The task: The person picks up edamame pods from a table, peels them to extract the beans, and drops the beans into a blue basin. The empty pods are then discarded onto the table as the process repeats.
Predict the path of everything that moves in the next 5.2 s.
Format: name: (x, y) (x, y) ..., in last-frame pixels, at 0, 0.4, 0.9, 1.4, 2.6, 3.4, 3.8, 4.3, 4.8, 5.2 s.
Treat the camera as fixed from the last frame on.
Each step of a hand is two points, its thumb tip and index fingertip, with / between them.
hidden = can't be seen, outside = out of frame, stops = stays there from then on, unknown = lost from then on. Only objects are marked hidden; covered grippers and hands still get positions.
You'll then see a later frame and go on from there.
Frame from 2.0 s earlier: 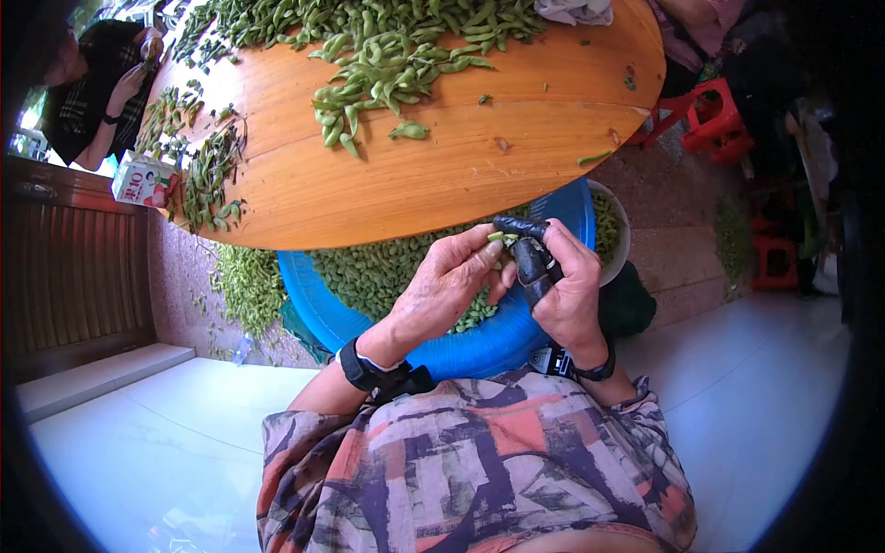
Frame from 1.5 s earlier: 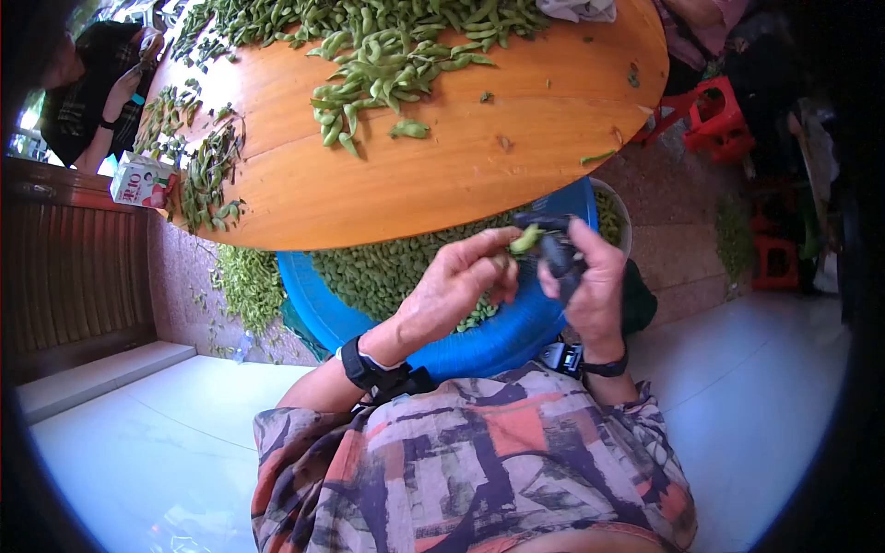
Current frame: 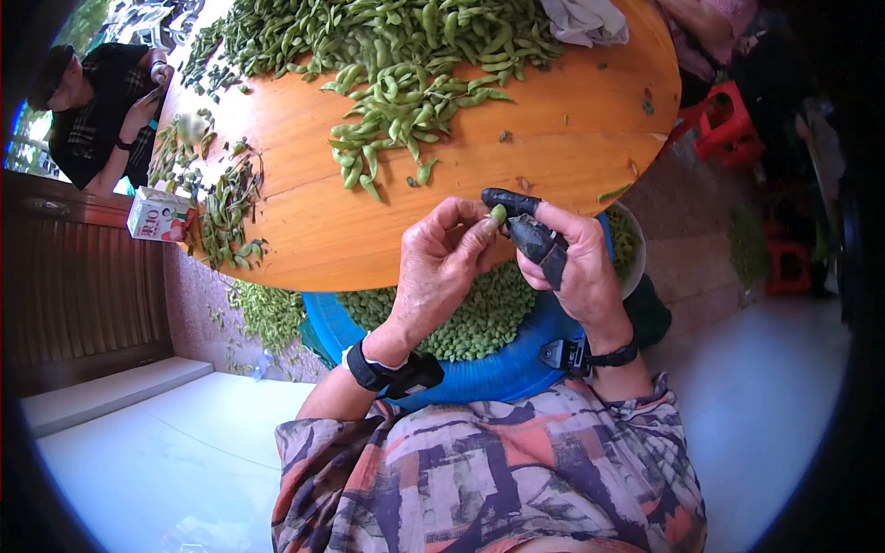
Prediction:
green edamame pod: (498, 214) (525, 252) (535, 287) hidden (538, 265) hidden hidden hidden hidden hidden
green edamame pod: hidden hidden hidden hidden hidden (350, 175) (389, 196) (451, 210) (479, 249) (511, 269)
left hand: (492, 221)/(495, 224) (520, 258)/(519, 265) (527, 285)/(530, 288) (471, 305)/(462, 303) (419, 234)/(427, 222) (340, 200)/(363, 180) (387, 209)/(386, 205) (444, 228)/(437, 222) (466, 261)/(465, 219) (439, 308)/(464, 294)
right hand: (530, 234)/(501, 220) (552, 273)/(538, 260) (552, 299)/(544, 282) (565, 293)/(559, 274) (561, 246)/(539, 223) (463, 175)/(429, 158) (456, 222)/(432, 202) (489, 216)/(454, 220) (505, 266)/(496, 251) (549, 269)/(533, 247)

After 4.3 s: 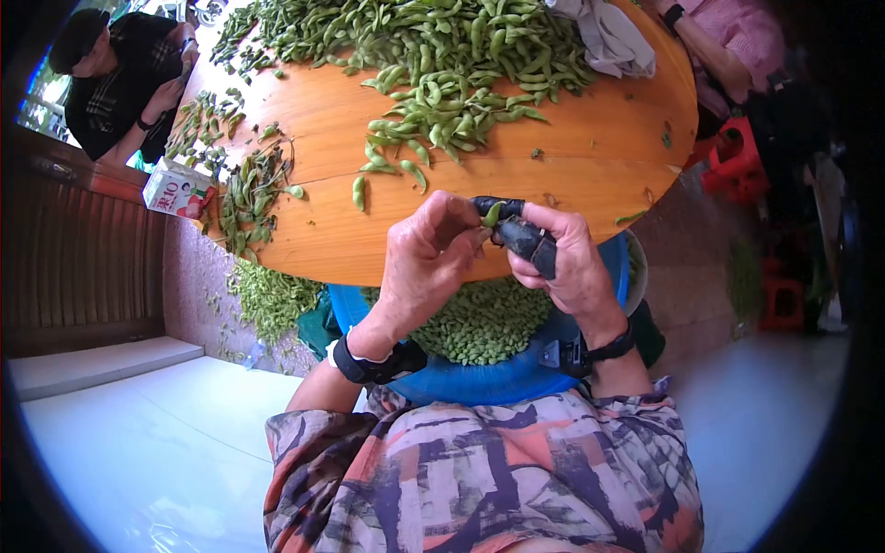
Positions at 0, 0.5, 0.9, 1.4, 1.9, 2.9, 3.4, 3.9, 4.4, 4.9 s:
green edamame pod: (491, 216) (513, 254) (540, 275) (570, 300) hidden hidden hidden hidden hidden hidden
curved green edamame pod: (415, 174) (415, 174) (415, 174) (415, 174) (418, 156) (536, 289) hidden hidden hidden hidden
plump green edamame pod: (359, 192) (359, 192) (359, 192) (359, 192) (359, 192) (359, 192) (359, 192) (359, 192) (454, 250) (516, 258)
left hand: (481, 233)/(475, 226) (503, 264)/(501, 226) (463, 308)/(489, 296) (558, 312)/(558, 298) (401, 164)/(419, 155) (540, 292)/(531, 251) (482, 310)/(498, 302) (327, 235)/(318, 217) (448, 254)/(453, 257) (503, 264)/(503, 269)
right hand: (531, 224)/(491, 225) (534, 273)/(528, 258) (570, 279)/(557, 257) (583, 293)/(581, 248) (670, 254)/(670, 236) (573, 284)/(542, 286) (594, 283)/(585, 248) (594, 270)/(582, 233) (531, 293)/(513, 258) (543, 282)/(511, 259)

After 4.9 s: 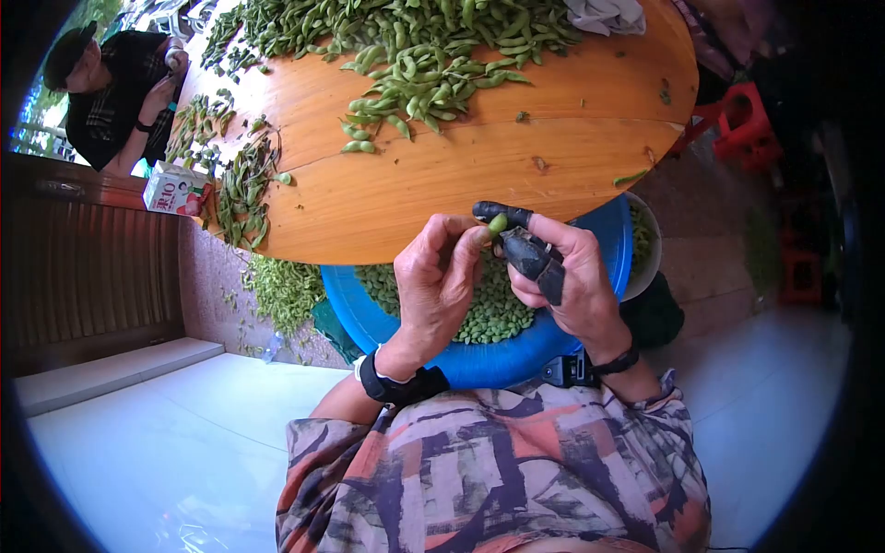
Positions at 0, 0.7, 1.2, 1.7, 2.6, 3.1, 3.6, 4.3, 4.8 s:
plump green edamame pod: (496, 224) (494, 226) (505, 245) (508, 236) (495, 245) (501, 244) (670, 225) hidden hidden
bunch of green edamame pods: (426, 86) (426, 86) (426, 86) (426, 86) (426, 86) (426, 86) (426, 86) (470, 73) (444, 95)
left hand: (480, 231)/(482, 236) (475, 227)/(479, 235) (509, 254)/(502, 238) (505, 246)/(515, 235) (501, 258)/(514, 229) (503, 255)/(523, 218) (449, 313)/(463, 302) (471, 109)/(435, 56) (332, 26)/(305, 13)
right hand: (520, 246)/(488, 224) (522, 235)/(494, 230) (535, 275)/(521, 255) (523, 273)/(529, 255) (520, 270)/(521, 252) (530, 259)/(526, 245) (673, 241)/(670, 226) (675, 249)/(668, 231) (671, 250)/(660, 228)

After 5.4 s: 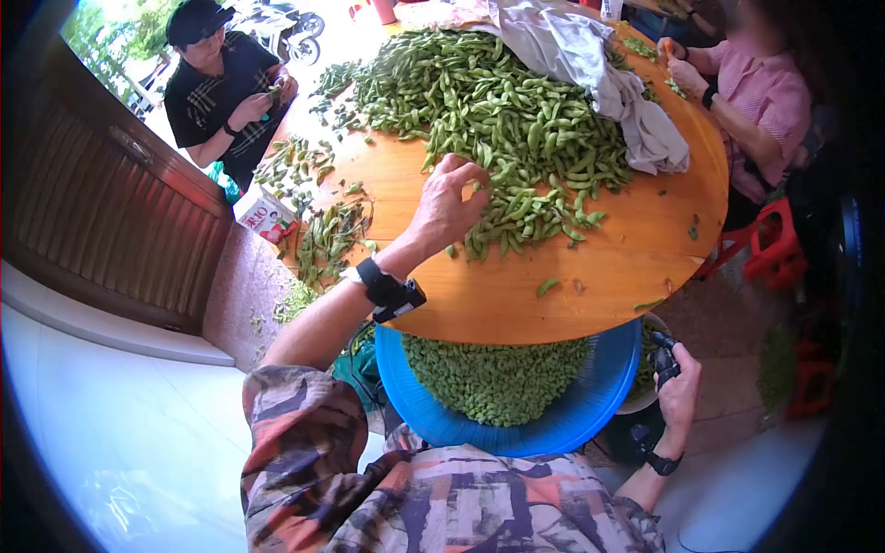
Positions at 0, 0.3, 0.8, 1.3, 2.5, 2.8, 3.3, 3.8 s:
long green edamame pod: (477, 187) (564, 260) (552, 284) (551, 305) (558, 350) (561, 349) (554, 354) (546, 359)
left hand: (483, 191)/(484, 181) (544, 280)/(550, 271) (545, 302)/(547, 303) (548, 320)/(542, 323) (557, 360)/(561, 357) (561, 353)/(558, 362) (559, 344)/(556, 368) (549, 362)/(560, 362)
right hand: (665, 363)/(656, 350) (646, 315)/(621, 292) (576, 297)/(562, 296) (572, 312)/(557, 313) (559, 347)/(557, 313) (563, 344)/(559, 314) (575, 336)/(564, 308) (569, 361)/(561, 326)

